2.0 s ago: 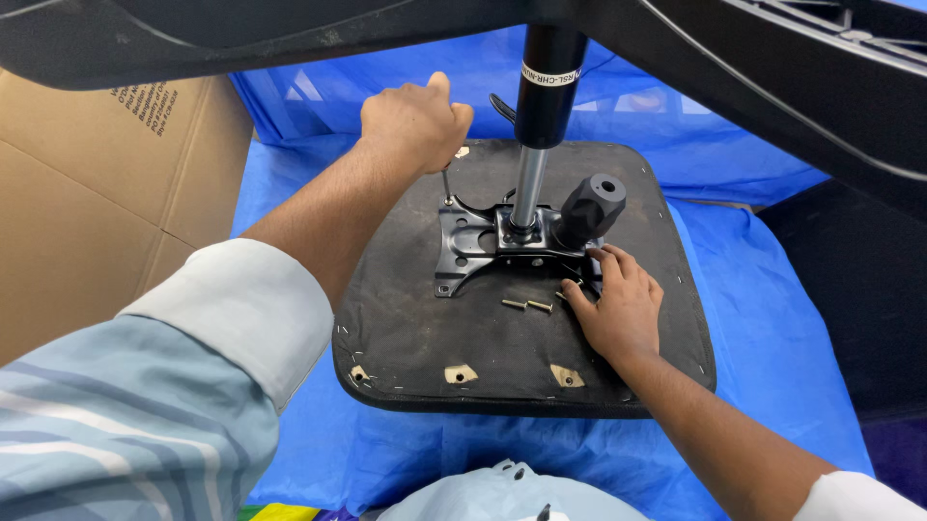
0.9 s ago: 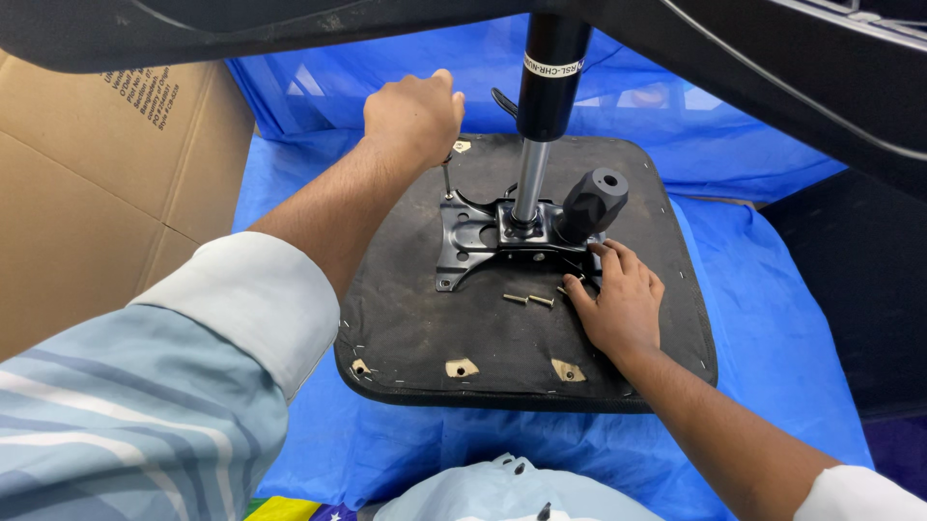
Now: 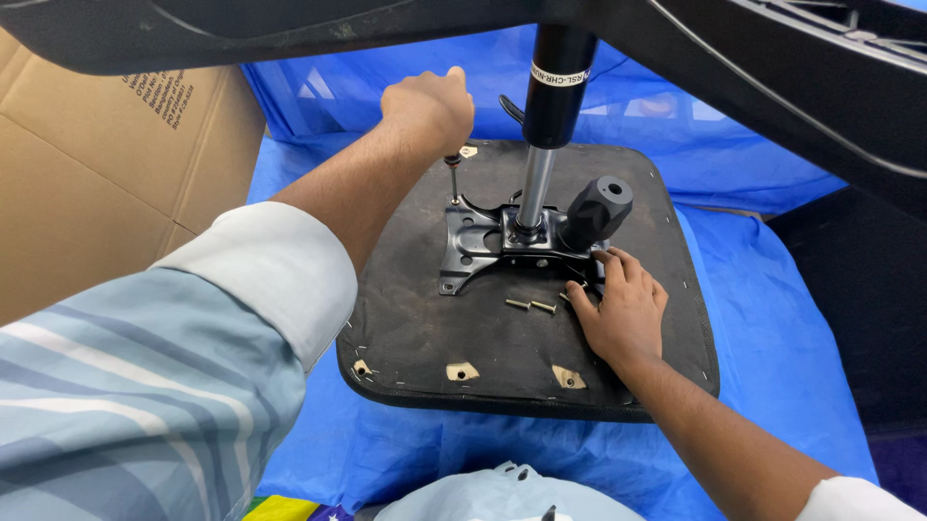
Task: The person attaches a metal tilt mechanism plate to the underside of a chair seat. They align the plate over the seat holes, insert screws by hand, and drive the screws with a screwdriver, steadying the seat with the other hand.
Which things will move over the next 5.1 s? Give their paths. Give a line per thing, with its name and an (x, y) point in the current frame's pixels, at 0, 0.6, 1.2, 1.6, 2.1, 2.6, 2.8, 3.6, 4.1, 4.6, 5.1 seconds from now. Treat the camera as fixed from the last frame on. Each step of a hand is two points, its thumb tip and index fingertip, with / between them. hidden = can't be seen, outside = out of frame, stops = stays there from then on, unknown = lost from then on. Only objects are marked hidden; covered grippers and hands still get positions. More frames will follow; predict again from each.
left hand: (468, 101)/(448, 99) (465, 100)/(443, 105) (474, 106)/(455, 113) (470, 102)/(450, 106) (476, 108)/(452, 123) (471, 104)/(452, 112) (469, 110)/(452, 110) (464, 104)/(445, 109) (471, 101)/(448, 100) (463, 108)/(446, 108) (464, 104)/(445, 107)

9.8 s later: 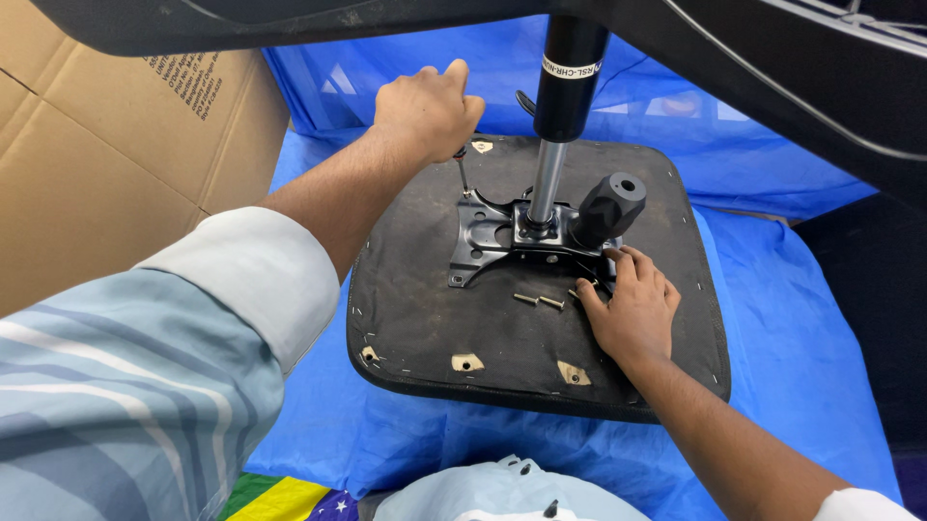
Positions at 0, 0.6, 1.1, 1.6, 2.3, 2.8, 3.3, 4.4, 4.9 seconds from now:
screwdriver with red and black handle: (459, 153) (460, 154) (465, 159) (465, 159) (416, 224) (416, 270) stops
left hand: (466, 96)/(447, 97) (462, 102)/(448, 96) (469, 102)/(454, 101) (465, 110)/(452, 102) (419, 241)/(403, 216) (422, 215)/(420, 212) (462, 193)/(472, 194) (461, 204)/(462, 190) (478, 198)/(467, 199)

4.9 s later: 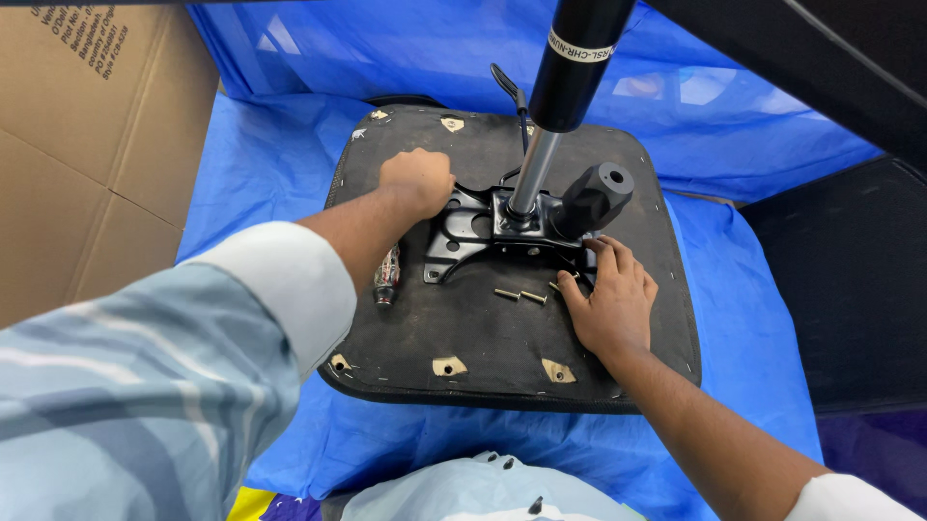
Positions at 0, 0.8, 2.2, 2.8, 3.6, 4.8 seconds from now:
screwdriver with red and black handle: (390, 262) (390, 262) (486, 326) (584, 292) (601, 284) (710, 183)
black star-shaped chair base with casters: (724, 17) (724, 17) (724, 17) (724, 17) outside outside
left hand: (449, 180)/(437, 180) (481, 284)/(481, 285) (518, 320)/(515, 325) (633, 217)/(621, 105) (808, 59)/outside (593, 115)/(553, 49)
right hand: (562, 276)/(591, 238) (563, 276)/(591, 238) (499, 347)/(509, 275) (543, 306)/(543, 305) (574, 289)/(574, 280) (688, 176)/(683, 184)

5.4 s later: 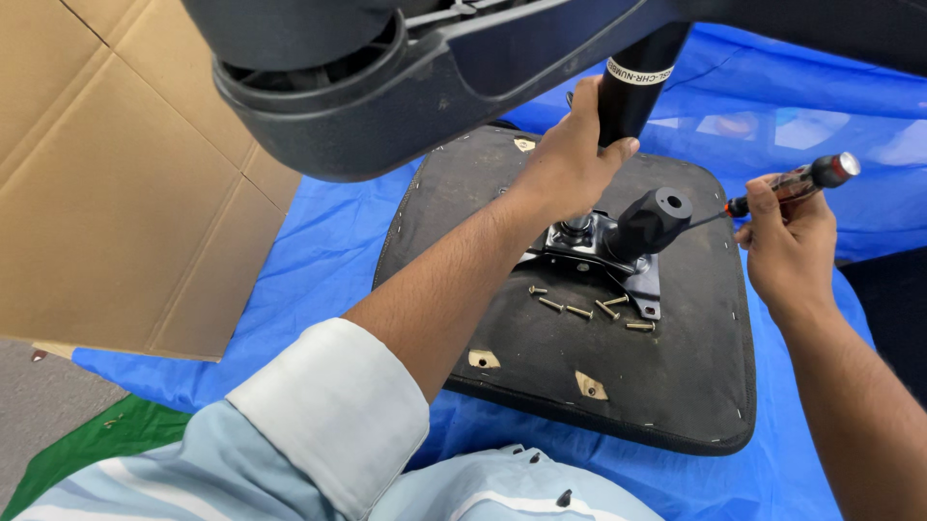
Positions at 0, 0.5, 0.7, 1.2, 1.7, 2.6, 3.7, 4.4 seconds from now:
screwdriver with red and black handle: (775, 192) (756, 160) (742, 158) (726, 159) (716, 161) (715, 162) hidden (696, 178)
left hand: (631, 142)/(602, 87) (632, 148)/(602, 93) (632, 147)/(603, 93) (633, 146)/(603, 92) (636, 144)/(608, 90) (639, 139)/(612, 82) (769, 162)/(775, 151) (719, 144)/(718, 131)
right hand: (753, 181)/(755, 190) (734, 157)/(735, 167) (719, 158)/(726, 165) (703, 160)/(707, 168) (694, 162)/(700, 170) (696, 168)/(700, 175) (715, 181)/(721, 190) (677, 239)/(677, 233)

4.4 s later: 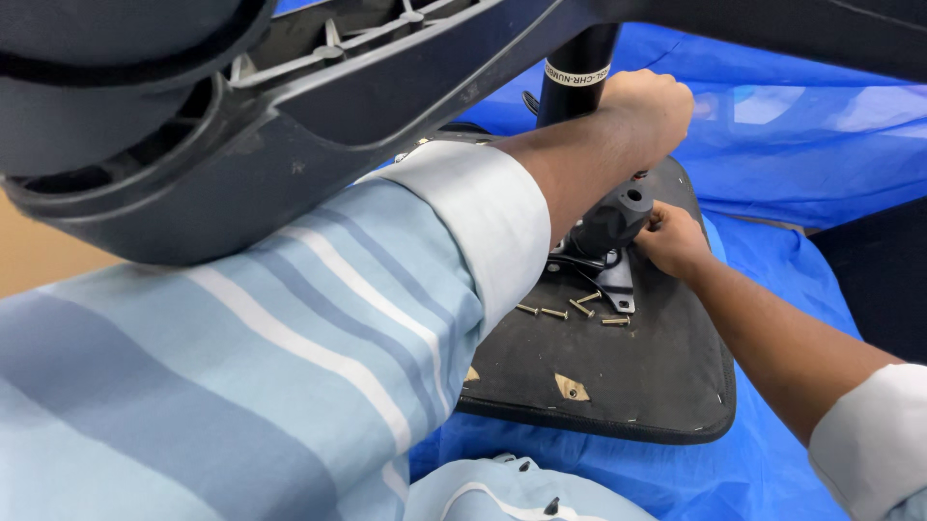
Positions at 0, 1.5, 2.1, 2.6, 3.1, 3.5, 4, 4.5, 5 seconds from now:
left hand: (657, 141)/(655, 128) (671, 127)/(656, 124) (679, 117)/(662, 116) (661, 141)/(667, 132) (683, 123)/(662, 118) (675, 123)/(656, 118) (670, 125)/(652, 117) (669, 132)/(656, 122) (672, 136)/(650, 129)
right hand: (634, 233)/(634, 227) (632, 235)/(625, 225) (636, 236)/(629, 222) (633, 238)/(630, 229) (629, 242)/(621, 230) (626, 243)/(620, 227) (626, 242)/(616, 224) (620, 244)/(614, 224) (614, 244)/(610, 228)

